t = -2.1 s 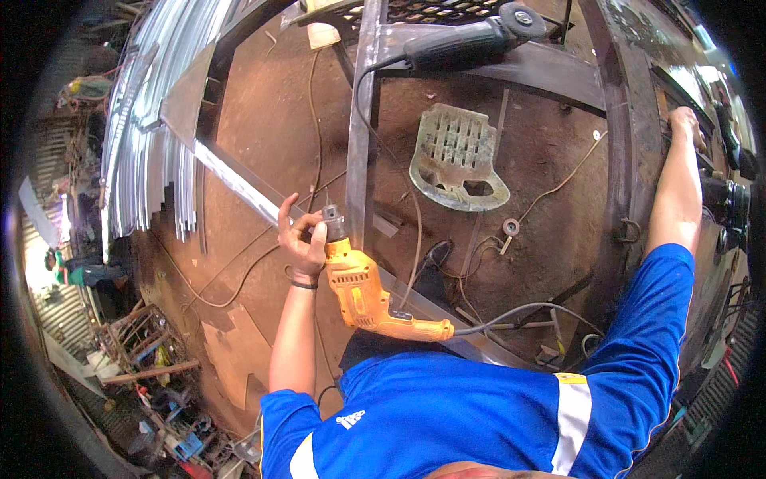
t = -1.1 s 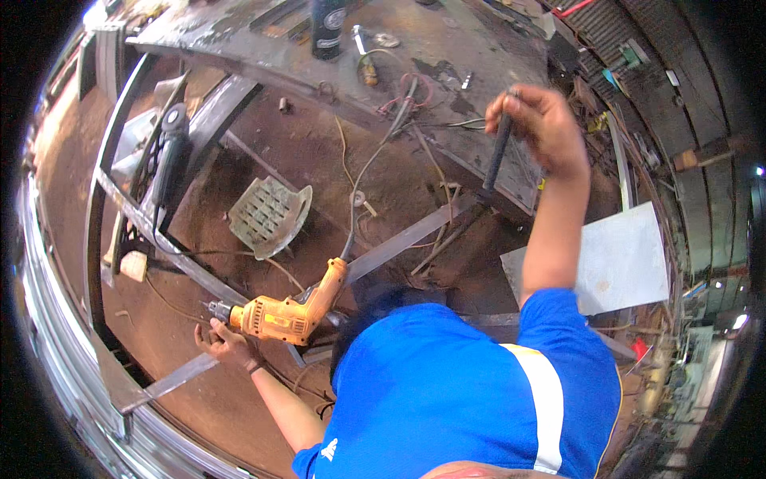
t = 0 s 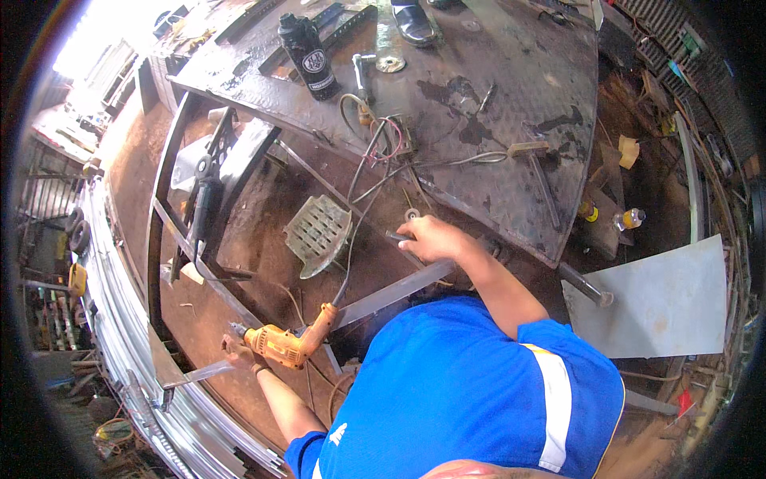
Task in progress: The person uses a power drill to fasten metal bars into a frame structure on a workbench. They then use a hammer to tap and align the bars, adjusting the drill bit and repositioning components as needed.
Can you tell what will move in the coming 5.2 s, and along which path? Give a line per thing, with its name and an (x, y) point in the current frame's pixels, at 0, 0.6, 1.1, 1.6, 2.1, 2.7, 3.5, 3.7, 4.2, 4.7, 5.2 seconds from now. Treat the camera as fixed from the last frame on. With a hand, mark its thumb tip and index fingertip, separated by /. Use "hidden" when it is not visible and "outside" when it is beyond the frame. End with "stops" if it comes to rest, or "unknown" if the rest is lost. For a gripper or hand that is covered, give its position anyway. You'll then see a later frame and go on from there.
dark steel punch rod: (400, 237) (397, 250) (397, 252) (400, 251) (389, 264) (435, 189) (395, 197) (402, 191) (407, 184) (381, 240) (378, 252)
left hand: (224, 335)/(226, 337) (224, 334)/(230, 337) (225, 333)/(229, 334) (228, 335)/(229, 338) (228, 333)/(230, 337) (231, 330)/(231, 336) (243, 332)/(238, 334) (247, 332)/(240, 333) (255, 329)/(242, 330) (256, 330)/(241, 332) (261, 331)/(245, 331)
right hand: (404, 247)/(403, 235) (400, 261)/(399, 245) (400, 264)/(403, 254) (400, 263)/(403, 254) (395, 273)/(396, 261) (418, 200)/(430, 195) (388, 213)/(396, 207) (398, 204)/(406, 198) (396, 197)/(404, 190) (385, 251)/(389, 240) (392, 260)/(391, 253)

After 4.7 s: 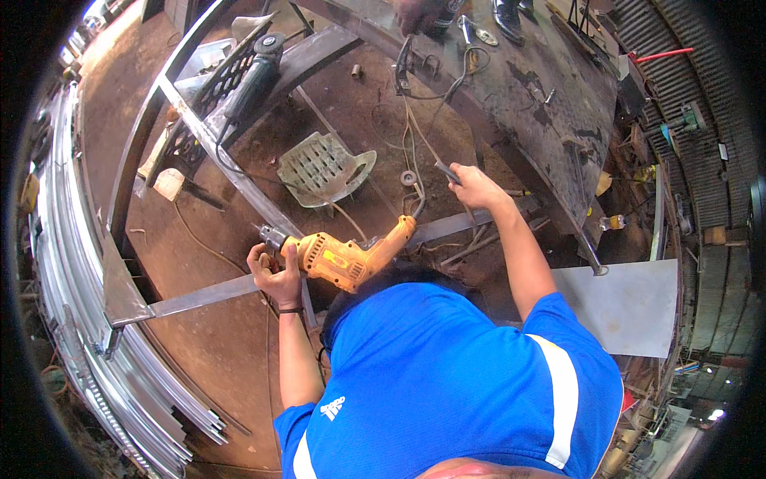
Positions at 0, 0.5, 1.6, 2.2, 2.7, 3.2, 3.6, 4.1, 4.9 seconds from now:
orange power drill: (336, 261) (336, 260) (336, 260) (333, 261) (331, 261) (308, 265) (308, 265) (319, 255) (323, 252)
dark steel punch rod: (449, 174) (430, 187) (438, 179) (289, 192) (297, 180) (280, 188) (235, 217) (231, 222) (242, 235)
left hand: (290, 243)/(265, 244) (295, 245)/(269, 244) (287, 250)/(268, 251) (303, 237)/(256, 238) (299, 227)/(259, 229) (285, 224)/(261, 200) (218, 206)/(215, 195) (210, 205)/(212, 196) (249, 220)/(249, 214)
right hand: (452, 184)/(455, 176) (444, 198)/(442, 192) (438, 184)/(448, 182) (285, 177)/(284, 182) (299, 161)/(298, 167) (277, 185)/(271, 195) (264, 195)/(261, 195) (352, 274)/(343, 232) (361, 261)/(349, 231)

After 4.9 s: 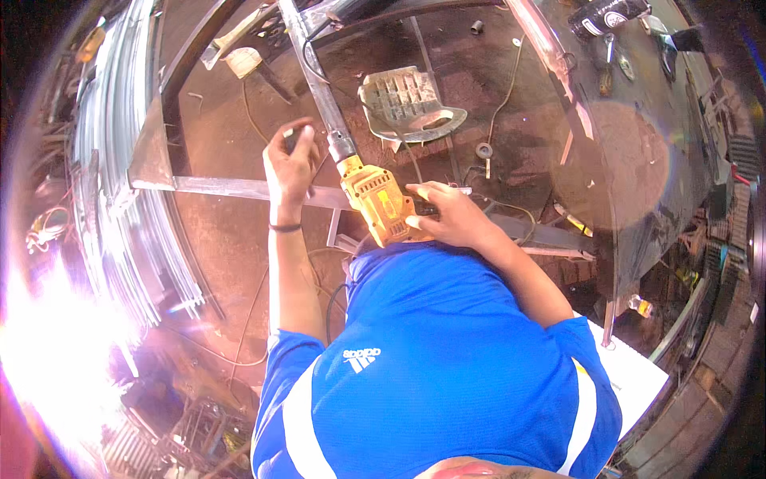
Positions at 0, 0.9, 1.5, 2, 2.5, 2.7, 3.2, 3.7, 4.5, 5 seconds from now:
orange power drill: (377, 200) (442, 88) (399, 165) (387, 182) (382, 178) (364, 179) (353, 174) (351, 185) (351, 180) (383, 170)
dark steel punch rod: (297, 144) (382, 176) (290, 306) (293, 242) (257, 159) (211, 188) (253, 137) (324, 75) (331, 74) (380, 54)
left hand: (310, 132)/(313, 125) (420, 167)/(350, 115) (268, 281)/(232, 270) (306, 246)/(288, 224) (272, 159)/(256, 141) (230, 168)/(214, 164) (268, 128)/(264, 117) (327, 49)/(330, 36) (317, 59)/(325, 55) (383, 32)/(396, 29)
right hand: (409, 222)/(410, 185) (454, 43)/outside (413, 120)/(356, 131) (398, 175)/(378, 154) (385, 168)/(384, 148) (373, 175)/(370, 145) (358, 172)/(362, 146) (357, 185)/(372, 160) (339, 182)/(370, 161) (374, 170)/(397, 145)

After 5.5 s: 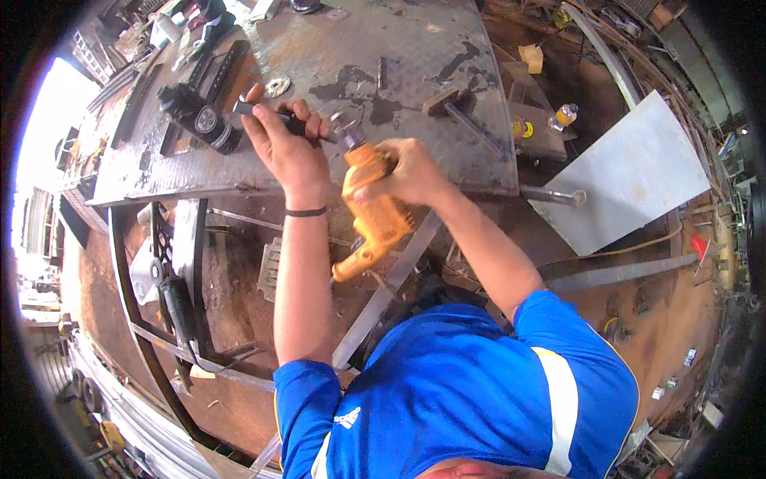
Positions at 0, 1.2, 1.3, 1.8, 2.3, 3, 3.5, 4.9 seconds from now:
orange power drill: (376, 198) (419, 145) (418, 144) (419, 143) (419, 143) (441, 143) (462, 151) (462, 128)
dark steel punch rod: (285, 121) (377, 69) (371, 62) (381, 62) (392, 55) (396, 64) (424, 76) (446, 56)
metal-handled hammer: (460, 115) (460, 115) (460, 115) (460, 115) (457, 114) (459, 121) (481, 126) (497, 101)
left hand: (259, 108)/(264, 90) (366, 53)/(368, 48) (363, 46)/(365, 40) (379, 46)/(378, 40) (399, 47)/(394, 42) (388, 51)/(391, 46) (419, 61)/(420, 57) (452, 52)/(455, 53)
right hand: (360, 197)/(371, 168) (432, 174)/(432, 133) (432, 175)/(430, 134) (453, 144)/(457, 118) (478, 129)/(477, 123) (441, 157)/(466, 141) (468, 166)/(489, 149) (493, 117)/(501, 131)

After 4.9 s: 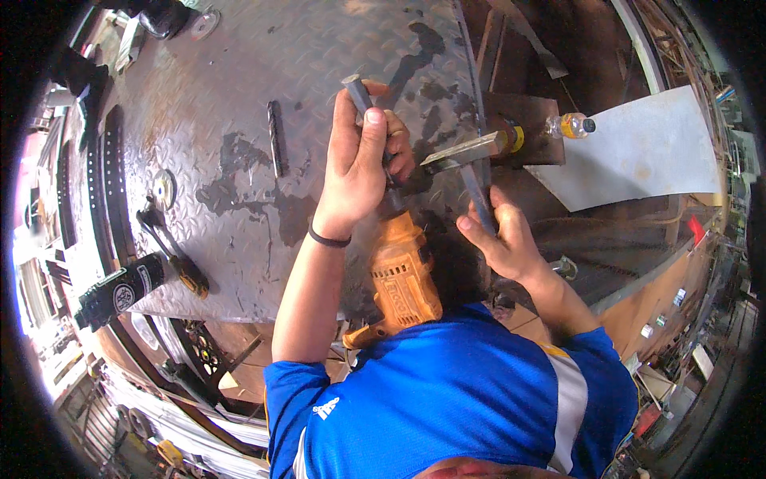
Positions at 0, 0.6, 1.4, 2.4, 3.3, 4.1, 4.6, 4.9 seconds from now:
dark steel punch rod: (369, 113) (415, 120) (448, 143) (366, 108) (404, 114) (414, 113) (302, 118) (305, 122)
metal-handled hammer: (470, 174) (709, 112) (738, 142) (586, 89) (474, 72) (486, 74) (409, 66) (414, 75)
left hand: (378, 107)/(387, 94) (429, 137)/(425, 144) (451, 158)/(433, 153) (377, 104)/(391, 126) (430, 123)/(432, 132) (425, 116)/(425, 124) (297, 134)/(288, 105) (311, 145)/(292, 112)
right hand: (460, 221)/(474, 215) (716, 98)/(681, 92) (699, 148)/(661, 133) (576, 134)/(571, 152) (520, 102)/(533, 93) (503, 115)/(511, 111) (437, 85)/(443, 70) (396, 151)/(423, 149)

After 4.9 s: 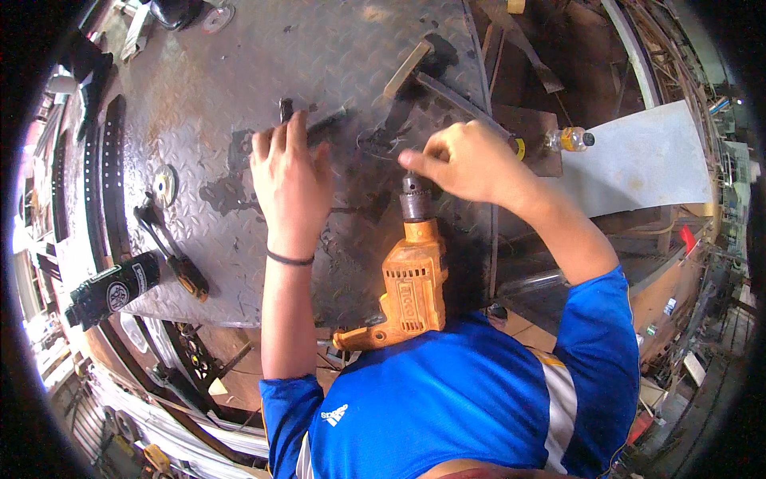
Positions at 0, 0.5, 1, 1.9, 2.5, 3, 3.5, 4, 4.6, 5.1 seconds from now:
orange power drill: (413, 283) (413, 286) (413, 287) (413, 288) (401, 293) (317, 262) (252, 236) (281, 243) (275, 247) (265, 238)
dark steel punch rod: (321, 123) (301, 142) (301, 142) (311, 204) (315, 338) (197, 356) (267, 324) (128, 214) hidden hidden
left hand: (325, 147)/(308, 112) (418, 209)/(395, 156) (424, 213)/(379, 172) (321, 212)/(287, 179) (341, 343)/(288, 324) (215, 361)/(187, 358) (282, 321)/(253, 317) (123, 243)/(96, 246) (187, 191)/(167, 170) (202, 197)/(173, 170)
right hand: (410, 157)/(434, 157) (404, 192)/(414, 191) (405, 200)/(403, 194) (445, 120)/(466, 97) (432, 257)/(384, 267) (358, 271)/(329, 230) (281, 276)/(285, 215) (296, 287)/(317, 233) (295, 290)/(293, 231) (287, 293)/(289, 224)

